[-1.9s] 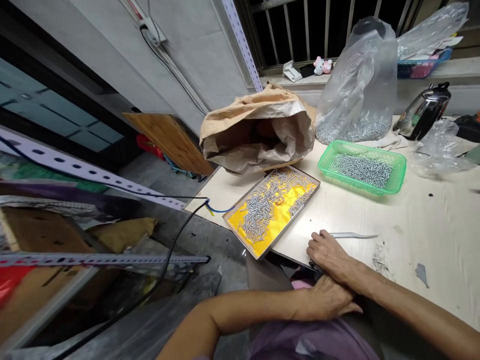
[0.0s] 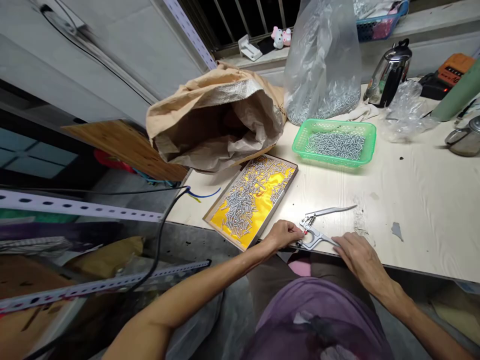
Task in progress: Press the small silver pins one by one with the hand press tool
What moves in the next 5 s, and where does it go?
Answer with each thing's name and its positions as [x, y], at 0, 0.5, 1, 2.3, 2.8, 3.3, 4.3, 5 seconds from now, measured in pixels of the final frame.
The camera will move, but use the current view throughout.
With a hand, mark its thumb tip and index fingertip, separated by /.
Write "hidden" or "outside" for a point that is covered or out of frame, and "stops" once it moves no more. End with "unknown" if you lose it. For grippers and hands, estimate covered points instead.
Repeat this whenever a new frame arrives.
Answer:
left hand: [308, 234]/[302, 238] [307, 238]/[299, 240] [307, 238]/[300, 241] [332, 240]/[336, 226] [344, 269]/[345, 245] [330, 253]/[333, 244] [301, 220]/[300, 223] [300, 236]/[299, 240]
right hand: [337, 244]/[332, 241] [334, 243]/[332, 232] [332, 239]/[328, 211] [340, 237]/[340, 223] [317, 221]/[316, 220] [293, 202]/[290, 205] [335, 245]/[329, 243] [334, 245]/[332, 244]

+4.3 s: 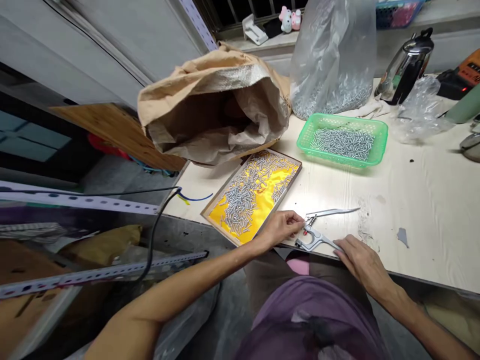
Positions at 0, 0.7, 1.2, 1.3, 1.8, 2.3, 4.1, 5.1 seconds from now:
silver hand press pliers: [319, 230] [318, 232] [317, 230] [317, 230] [325, 231] [330, 226] [316, 229] [321, 227]
left hand: [303, 222]/[301, 224] [301, 237]/[300, 241] [303, 238]/[299, 241] [305, 238]/[299, 241] [325, 242]/[331, 222] [337, 236]/[333, 226] unknown
right hand: [338, 249]/[331, 246] [336, 249]/[334, 247] [328, 244]/[332, 209] [328, 243]/[333, 211] [331, 239]/[331, 218] [340, 232]/[340, 228] [341, 172]/[338, 165] [343, 246]/[341, 252]

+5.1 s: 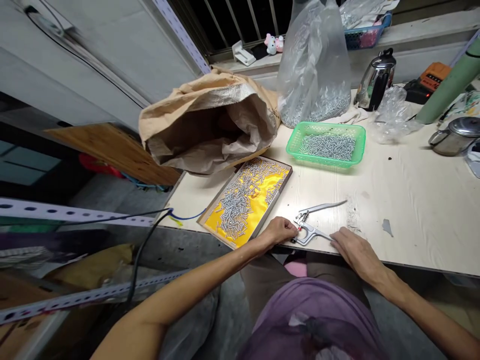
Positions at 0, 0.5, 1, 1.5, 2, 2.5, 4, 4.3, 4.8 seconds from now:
left hand: [299, 233]/[294, 236] [296, 237]/[293, 239] [303, 236]/[300, 233] [325, 242]/[325, 224] [330, 238]/[332, 221] [343, 270]/[341, 245] [296, 232]/[293, 236] [297, 234]/[292, 239] [298, 236]/[291, 240]
right hand: [334, 240]/[333, 246] [327, 243]/[324, 207] [330, 235]/[322, 216] [334, 237]/[331, 223] [335, 226]/[333, 216] [301, 224]/[300, 224] [332, 239]/[329, 243] [331, 239]/[329, 243] [325, 241]/[324, 219]

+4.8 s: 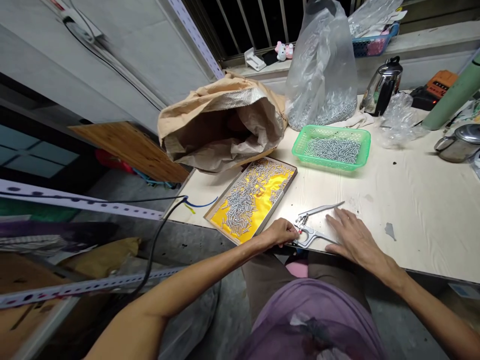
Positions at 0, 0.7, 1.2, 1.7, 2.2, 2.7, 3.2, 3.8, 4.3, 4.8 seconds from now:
silver hand press pliers: [312, 226] [315, 227] [324, 225] [320, 219] [309, 216] stops
left hand: [300, 236]/[293, 240] [313, 237]/[311, 228] [326, 239]/[328, 221] [330, 224]/[330, 218] [339, 244]/[342, 233] [320, 250]/[325, 248] [265, 177]/[265, 181] [259, 182]/[264, 178] [272, 184]/[275, 187] [275, 184]/[277, 188]
right hand: [327, 242]/[326, 221] [328, 237]/[326, 220] [337, 238]/[334, 219] [337, 220]/[337, 223] [339, 198]/[338, 199] [296, 218]/[297, 222] [333, 148]/[331, 144] [338, 210]/[332, 209] [329, 227]/[323, 226] [329, 229]/[323, 229]

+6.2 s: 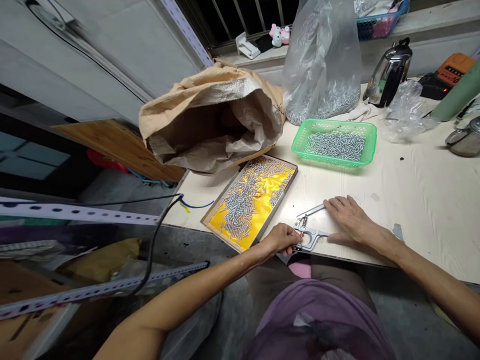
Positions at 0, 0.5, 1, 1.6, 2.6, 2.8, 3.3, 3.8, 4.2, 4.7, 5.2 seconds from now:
silver hand press pliers: [311, 225] [312, 228] [326, 226] [325, 223] [306, 226] [307, 223] [309, 228] [311, 227] stops
left hand: [306, 240]/[299, 244] [302, 229]/[298, 232] [328, 240]/[332, 215] [329, 230]/[329, 221] [313, 225]/[318, 220] [311, 226]/[311, 218] [263, 180]/[264, 186] [286, 209]/[287, 211] [301, 235]/[297, 239] [303, 239]/[297, 243] [307, 239]/[298, 246]
right hand: [326, 237]/[322, 204] [328, 234]/[326, 218] [336, 238]/[335, 215] [336, 226]/[337, 224] [284, 223]/[286, 230] [295, 192]/[292, 197] [332, 201]/[327, 197] [337, 239]/[331, 241] [333, 241]/[328, 240] [335, 235]/[329, 235] [328, 238]/[319, 207]

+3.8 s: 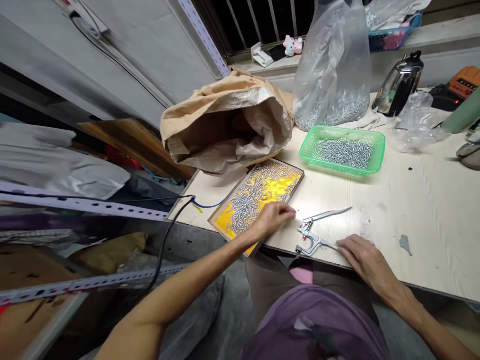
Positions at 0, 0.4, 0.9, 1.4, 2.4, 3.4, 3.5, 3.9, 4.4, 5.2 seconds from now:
silver hand press pliers: [317, 233] [316, 233] [315, 231] [317, 231] [322, 234] [329, 232] [328, 233] [320, 237] [316, 236] [314, 239]
left hand: [292, 214]/[293, 216] [305, 241]/[302, 244] [307, 244]/[301, 248] [311, 245]/[302, 252] [319, 244]/[321, 225] [339, 240]/[335, 237] [339, 241]/[337, 234] [352, 279]/[355, 253] [356, 293]/[352, 265] [351, 288]/[351, 262]
right hand: [342, 248]/[336, 248] [338, 249]/[333, 247] [341, 243]/[334, 242] [332, 246]/[325, 213] [334, 239]/[323, 215] [344, 238]/[347, 241] [344, 239]/[345, 236] [344, 223]/[337, 216] [303, 241]/[303, 244] [302, 239]/[302, 242]

